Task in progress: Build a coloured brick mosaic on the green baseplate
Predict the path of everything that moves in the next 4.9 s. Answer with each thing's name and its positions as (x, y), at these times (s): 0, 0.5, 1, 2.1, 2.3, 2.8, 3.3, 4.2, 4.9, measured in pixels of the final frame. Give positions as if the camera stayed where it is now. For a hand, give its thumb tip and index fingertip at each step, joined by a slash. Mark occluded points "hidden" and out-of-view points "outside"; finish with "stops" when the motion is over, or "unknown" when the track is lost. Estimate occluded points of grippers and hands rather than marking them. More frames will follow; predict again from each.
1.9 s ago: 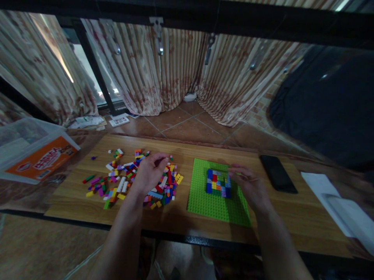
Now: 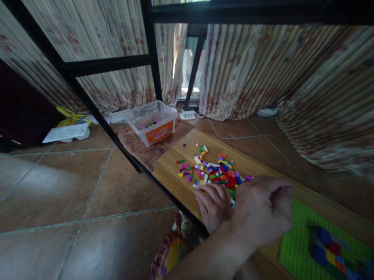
small orange brick: hidden hidden (222, 155) (222, 155) (222, 155) (240, 164) (293, 206) outside outside
left hand: (290, 190)/(303, 191) (262, 180)/(270, 177) (229, 168)/(229, 171) (225, 177)/(219, 181) (222, 173)/(218, 177) (233, 166)/(232, 174) (295, 206)/(282, 210) (341, 231)/(326, 235) (335, 230)/(323, 234)

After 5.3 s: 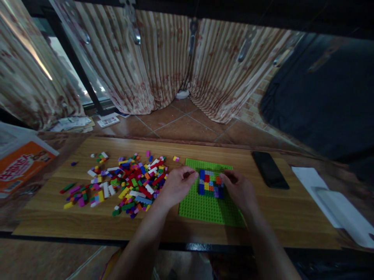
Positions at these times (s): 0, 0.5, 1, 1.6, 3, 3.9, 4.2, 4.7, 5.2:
left hand: (197, 174)/(197, 180) (196, 174)/(196, 180) (175, 165)/(176, 171) (141, 156)/(144, 159) (152, 162)/(154, 165) (160, 168)/(160, 173) (155, 169)/(159, 171) (155, 173)/(161, 174) (153, 173)/(159, 175)
right hand: (221, 174)/(223, 173) (218, 176)/(219, 174) (231, 167)/(229, 169) (179, 183)/(175, 179) (159, 182)/(156, 183) (174, 177)/(171, 175) (176, 184)/(174, 180) (172, 188)/(172, 184) (175, 188)/(173, 186)

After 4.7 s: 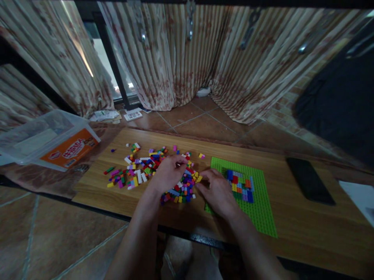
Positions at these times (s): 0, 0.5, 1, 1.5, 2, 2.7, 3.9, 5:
yellow brick: (199, 179) (202, 181) (225, 173) (232, 179) (231, 182) (245, 175) (248, 175) (245, 177)
long red brick: hidden hidden hidden (181, 165) (201, 167) (230, 184) (233, 180) (235, 179)
left hand: (185, 166)/(191, 167) (182, 165)/(187, 168) (181, 165)/(186, 167) (182, 165)/(187, 167) (198, 169)/(199, 169) (227, 187)/(227, 191) (234, 187)/(234, 182) (237, 186)/(234, 181)
right hand: (199, 183)/(198, 179) (202, 183)/(201, 181) (228, 175)/(224, 173) (235, 181)/(235, 183) (232, 185)/(232, 184) (244, 177)/(243, 176) (249, 179)/(246, 175) (246, 181)/(241, 174)

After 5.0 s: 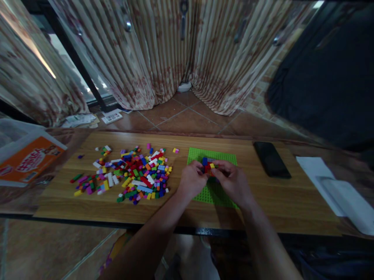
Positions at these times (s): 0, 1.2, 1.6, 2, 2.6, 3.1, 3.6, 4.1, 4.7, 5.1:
yellow brick: (212, 166) (202, 167) stops
long red brick: (206, 169) hidden hidden hidden (202, 177) (202, 177) (202, 177) hidden hidden hidden
yellow brick: hidden hidden hidden hidden (170, 170) (170, 170) (168, 170) (175, 167) (191, 173) (198, 174)
left hand: (208, 175)/(205, 171) (197, 170)/(205, 172) (201, 171)/(205, 174) (202, 171)/(205, 176) (194, 164)/(198, 173) (160, 150)/(165, 150) (157, 154)/(162, 154) (172, 164)/(178, 163) (188, 175)/(196, 177) (191, 181)/(201, 179)
right hand: (213, 170)/(210, 164) (203, 169)/(202, 166) (207, 169)/(201, 167) (208, 169)/(200, 168) (211, 164)/(206, 162) (180, 176)/(175, 175) (172, 173)/(169, 167) (176, 171)/(174, 166) (192, 176)/(189, 174) (200, 177)/(197, 178)

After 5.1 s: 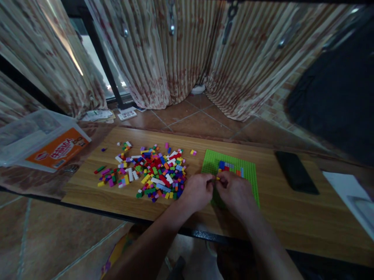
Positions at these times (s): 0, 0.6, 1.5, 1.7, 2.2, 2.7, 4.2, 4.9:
green baseplate with brick mosaic: (229, 180) (229, 180) (229, 180) (229, 180) (230, 182) (235, 190) (224, 188) (222, 189)
yellow brick: (218, 178) (220, 177) (220, 179) (219, 176) (218, 169) stops
left hand: (211, 185)/(220, 183) (214, 185)/(219, 184) (218, 185)/(218, 184) (218, 184)/(217, 185) (221, 185)/(219, 185) (218, 177)/(222, 177) (216, 172)/(218, 168) (178, 157)/(176, 156)
right hand: (219, 181)/(216, 182) (221, 179)/(221, 181) (220, 175)/(222, 180) (221, 175)/(223, 180) (234, 166)/(232, 164) (243, 170)/(243, 177) (229, 171)/(229, 172) (221, 175)/(224, 171)

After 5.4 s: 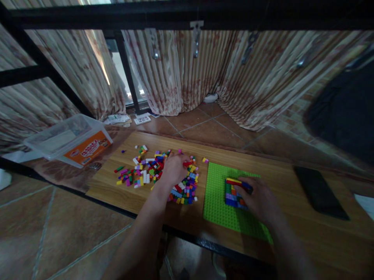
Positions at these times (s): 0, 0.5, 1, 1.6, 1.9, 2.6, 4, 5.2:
light blue brick: hidden (194, 172) (229, 182) (236, 185) (235, 185) (233, 186) (237, 187) (237, 187)
small lime green brick: hidden hidden hidden hidden hidden hidden (152, 172) (229, 184)
left hand: (182, 167)/(191, 162) (192, 173)/(195, 173) (229, 185)/(231, 184) (236, 187)/(237, 186) (236, 187)/(236, 186) (235, 187)/(236, 186) (149, 176)/(156, 172) (230, 188)/(229, 182)
right hand: (237, 185)/(237, 181) (248, 180)/(244, 178) (254, 180)/(247, 178) (245, 181)/(244, 179) (240, 182)/(242, 179) (240, 183)/(241, 180) (244, 179)/(245, 182) (249, 178)/(247, 178)

